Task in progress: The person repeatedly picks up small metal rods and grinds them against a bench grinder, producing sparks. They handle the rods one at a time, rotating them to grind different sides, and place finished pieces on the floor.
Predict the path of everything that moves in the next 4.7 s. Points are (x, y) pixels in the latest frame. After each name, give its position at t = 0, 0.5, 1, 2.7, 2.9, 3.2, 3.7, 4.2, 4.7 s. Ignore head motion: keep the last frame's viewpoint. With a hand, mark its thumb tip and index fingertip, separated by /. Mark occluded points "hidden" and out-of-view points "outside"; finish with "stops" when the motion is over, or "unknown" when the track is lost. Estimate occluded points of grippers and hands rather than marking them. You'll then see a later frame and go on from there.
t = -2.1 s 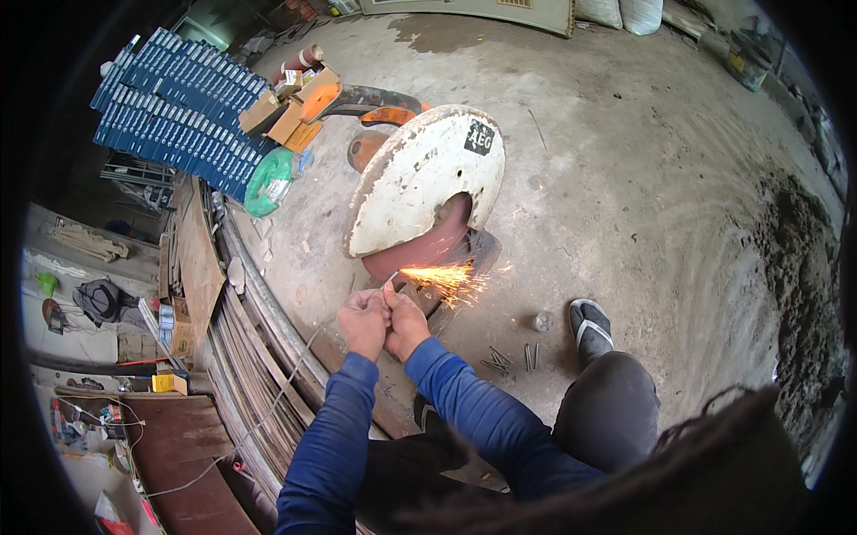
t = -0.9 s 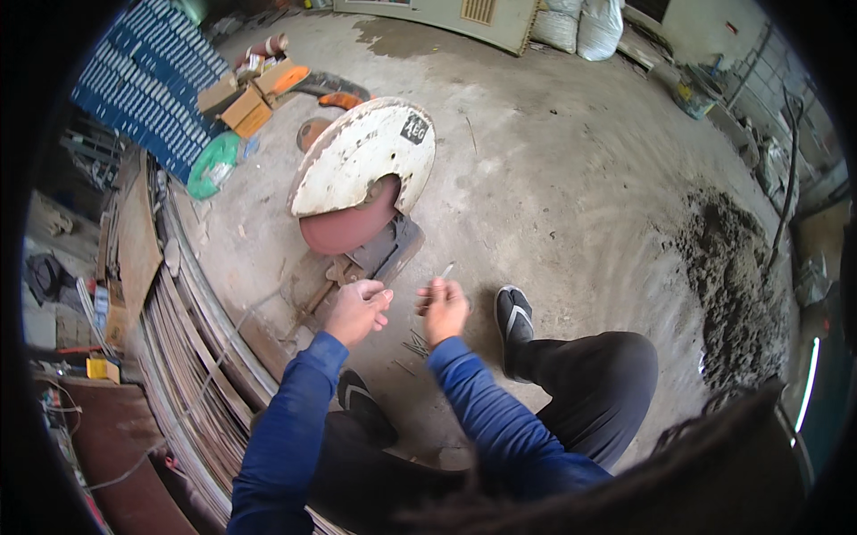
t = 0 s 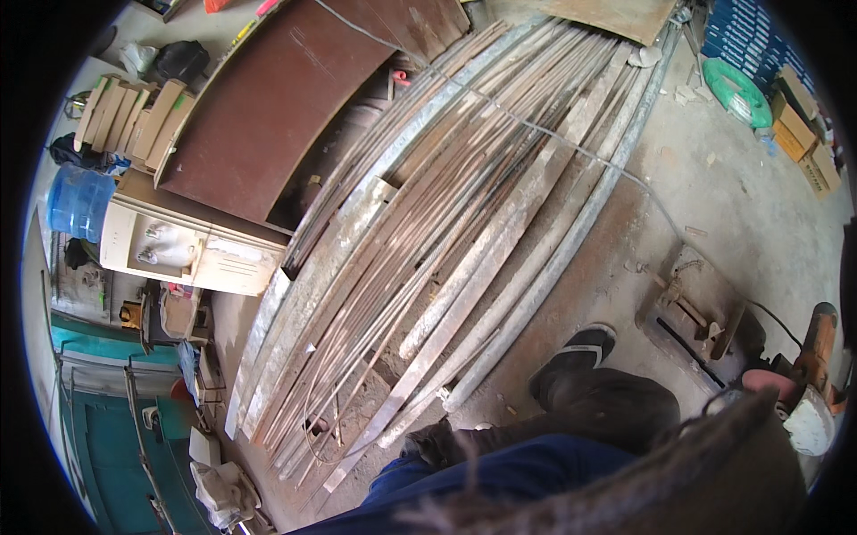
small metal rod: hidden hidden hidden (708, 447) (711, 462) (727, 475) (724, 468) hidden hidden
left hand: (692, 511)/(693, 502) (692, 485)/(691, 475) (673, 446)/(671, 434) (683, 458)/(681, 455) (695, 461)/(698, 457) (707, 466)/(713, 464) (714, 474)/(712, 471) (608, 427)/(603, 426) (617, 397)/(620, 395)
right hand: (692, 463)/(691, 467) (712, 456)/(712, 461) (707, 455)/(707, 460) (692, 465)/(698, 457) (695, 477)/(701, 468) (707, 490)/(713, 477) (703, 481)/(705, 471) (713, 522)/(714, 521) (713, 530)/(717, 528)

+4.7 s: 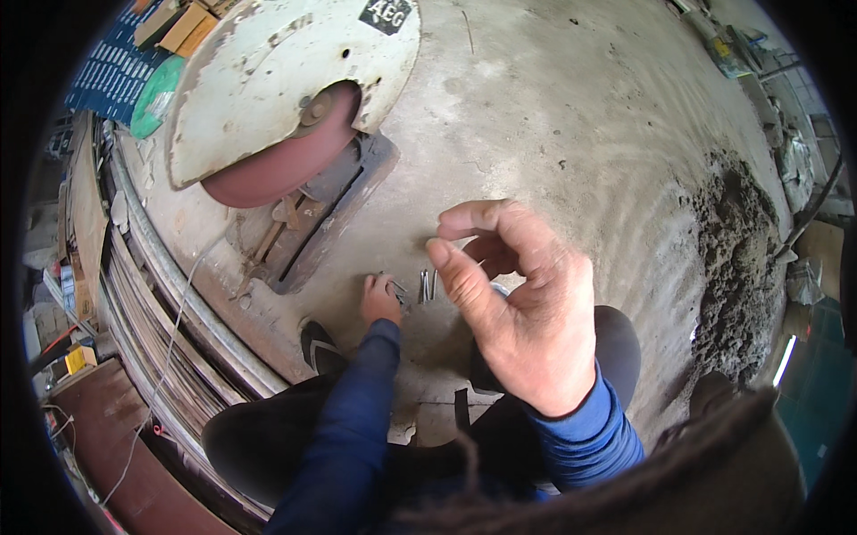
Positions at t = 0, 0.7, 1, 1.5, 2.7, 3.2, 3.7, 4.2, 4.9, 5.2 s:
small metal rod: hidden hidden (333, 282) (311, 274) (266, 191) (263, 191) (261, 192) (262, 194) (274, 201) (282, 204)
left hand: (390, 284)/(389, 280) (373, 288)/(375, 284) (319, 303)/(332, 298) (303, 307)/(316, 296) (259, 206)/(265, 210) (252, 205)/(259, 208) (250, 206)/(258, 207) (252, 207)/(259, 208) (265, 219)/(271, 218) (272, 226)/(278, 221)
right hand: (445, 257)/(455, 236) (427, 238)/(441, 226) (392, 260)/(393, 253) (316, 298)/(321, 299) unknown

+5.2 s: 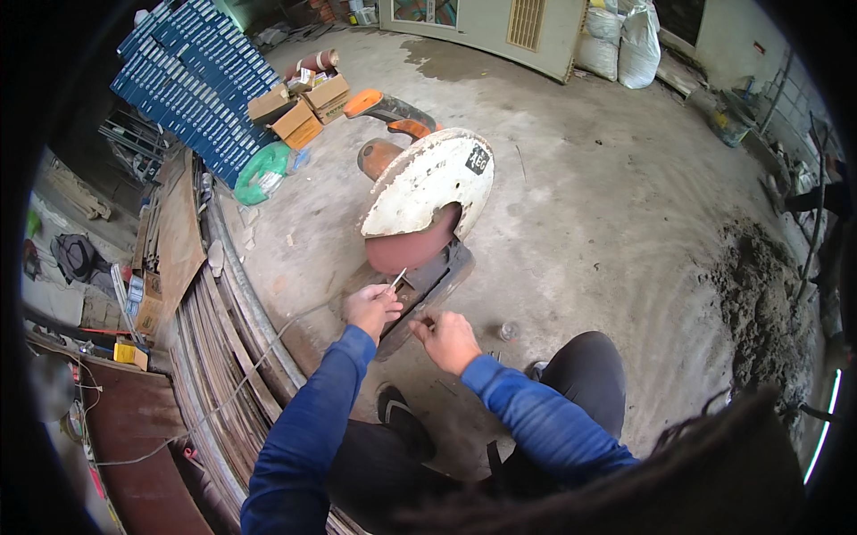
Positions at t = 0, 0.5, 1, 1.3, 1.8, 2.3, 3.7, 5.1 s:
small metal rod: (398, 278) (392, 288) (406, 274) (396, 284) (384, 284) (380, 280) stops
left hand: (389, 291)/(392, 290) (390, 301)/(392, 298) (391, 303)/(389, 303) (371, 306)/(367, 306) (369, 299)/(366, 296) (365, 296)/(365, 294) stops
right hand: (413, 327)/(419, 325) (397, 307)/(384, 301) (402, 283)/(398, 286) (390, 295)/(387, 297) (376, 295)/(373, 299) (373, 291)/(369, 295) stops

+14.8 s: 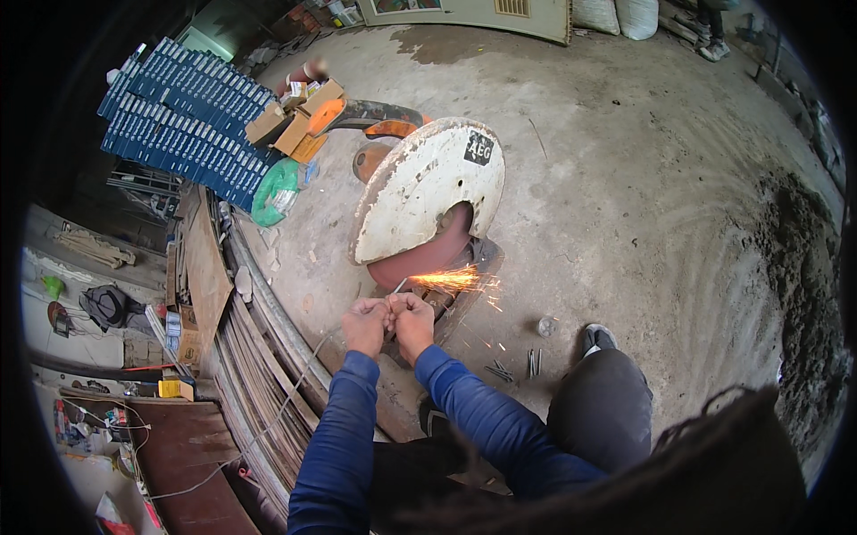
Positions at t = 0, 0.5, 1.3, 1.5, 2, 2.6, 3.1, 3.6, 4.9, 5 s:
left hand: (384, 304)/(384, 304) (382, 303)/(383, 303) (389, 309)/(388, 308) (390, 308)/(390, 306) (389, 307)/(391, 306) (379, 304)/(382, 303) (377, 303)/(381, 301) (376, 303)/(379, 301) (455, 359)/(446, 341) (455, 359)/(446, 341)
right hand: (392, 296)/(386, 301) (390, 295)/(385, 301) (396, 302)/(390, 302) (399, 302)/(390, 300) (398, 300)/(395, 302) (389, 296)/(387, 301) (388, 294)/(386, 299) (387, 294)/(386, 301) (558, 321)/(560, 321) (555, 319)/(556, 319)

